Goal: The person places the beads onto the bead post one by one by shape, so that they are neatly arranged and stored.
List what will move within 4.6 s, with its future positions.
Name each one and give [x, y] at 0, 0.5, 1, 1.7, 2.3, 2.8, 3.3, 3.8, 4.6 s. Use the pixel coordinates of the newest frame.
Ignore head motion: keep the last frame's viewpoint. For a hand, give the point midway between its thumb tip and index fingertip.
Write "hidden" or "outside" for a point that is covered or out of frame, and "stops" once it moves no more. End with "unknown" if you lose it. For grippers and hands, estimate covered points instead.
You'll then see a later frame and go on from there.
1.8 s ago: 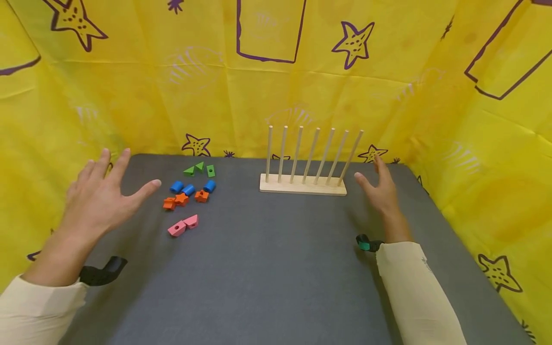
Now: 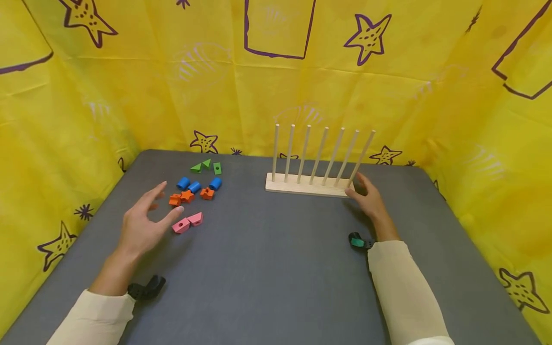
pink half-round bead: [181, 226] [181, 226] [181, 226] [180, 226] [176, 218] [176, 208] [198, 189] [248, 157] [315, 118]
left hand: [168, 196] [165, 207] [170, 214] [180, 224] [174, 217] [174, 209] [195, 190] [246, 158] [314, 119]

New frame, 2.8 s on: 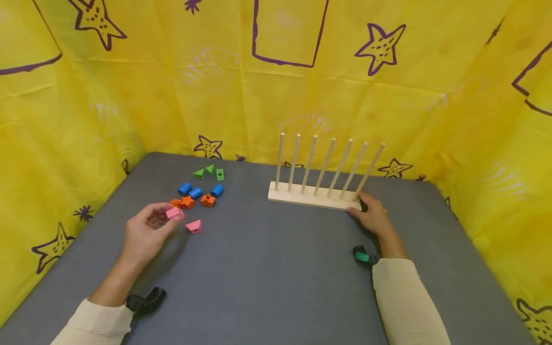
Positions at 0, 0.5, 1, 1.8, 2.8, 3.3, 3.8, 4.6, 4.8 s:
pink half-round bead: [174, 214] [197, 195] [250, 164] [321, 126] [372, 129] [378, 133] [384, 135] [383, 143] [381, 147]
left hand: [172, 214] [194, 196] [247, 165] [320, 128] [373, 130] [380, 133] [388, 136] [386, 143] [384, 148]

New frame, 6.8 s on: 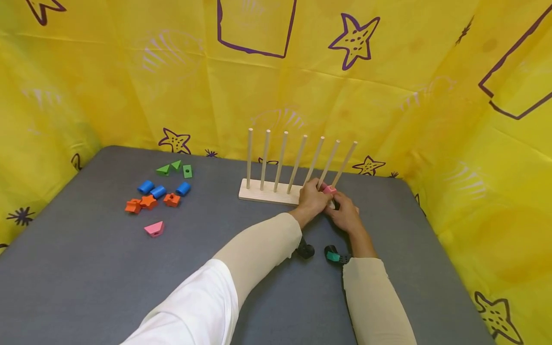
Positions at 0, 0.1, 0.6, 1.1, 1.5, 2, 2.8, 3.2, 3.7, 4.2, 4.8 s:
left hand: [327, 193] [326, 194] [326, 194] [318, 190] [304, 190] [248, 184] [176, 198] [153, 208] [154, 228] [147, 226] [155, 221]

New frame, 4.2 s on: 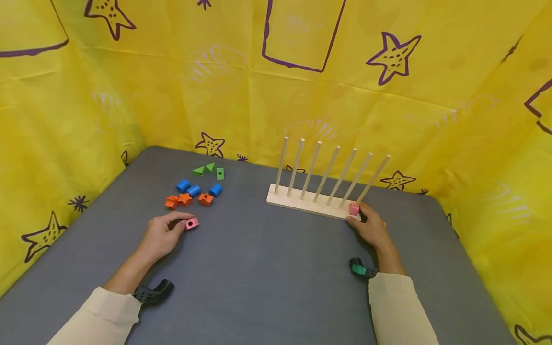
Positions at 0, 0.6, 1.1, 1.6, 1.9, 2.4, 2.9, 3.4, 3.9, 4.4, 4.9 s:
pink half-round bead: [191, 223] [195, 216] [232, 187] [279, 155] [309, 142] [344, 137] [377, 135] [391, 144] [391, 149] [390, 152] [385, 158]
left hand: [184, 221] [192, 217] [232, 188] [278, 155] [310, 142] [347, 137] [381, 136] [395, 145] [396, 149] [395, 152] [389, 160]

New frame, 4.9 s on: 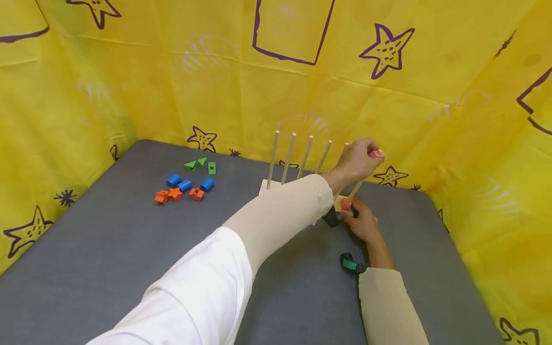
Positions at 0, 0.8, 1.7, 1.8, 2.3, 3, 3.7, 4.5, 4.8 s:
pink half-round bead: [377, 154] [363, 175] [350, 198] stops
left hand: [381, 155] [363, 177] [345, 196] [343, 195] [336, 200] [302, 200] [231, 186] [194, 184] [194, 189]

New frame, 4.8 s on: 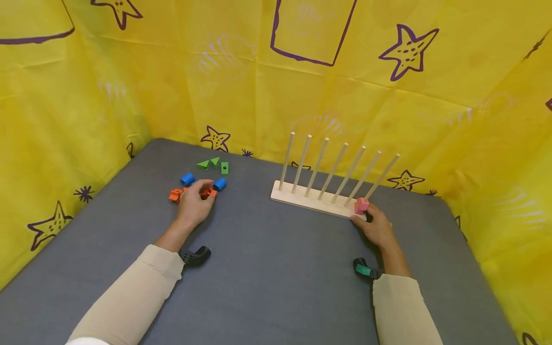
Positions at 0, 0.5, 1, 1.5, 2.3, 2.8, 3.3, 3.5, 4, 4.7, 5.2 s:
orange star bead: [210, 193] [211, 195] [232, 185] [271, 162] [333, 129] [362, 128] [366, 136] [368, 138] [365, 148] [359, 157] [353, 169]
left hand: [208, 188] [211, 193] [232, 185] [273, 162] [337, 130] [368, 130] [371, 139] [372, 140] [368, 149] [361, 159] [354, 171]

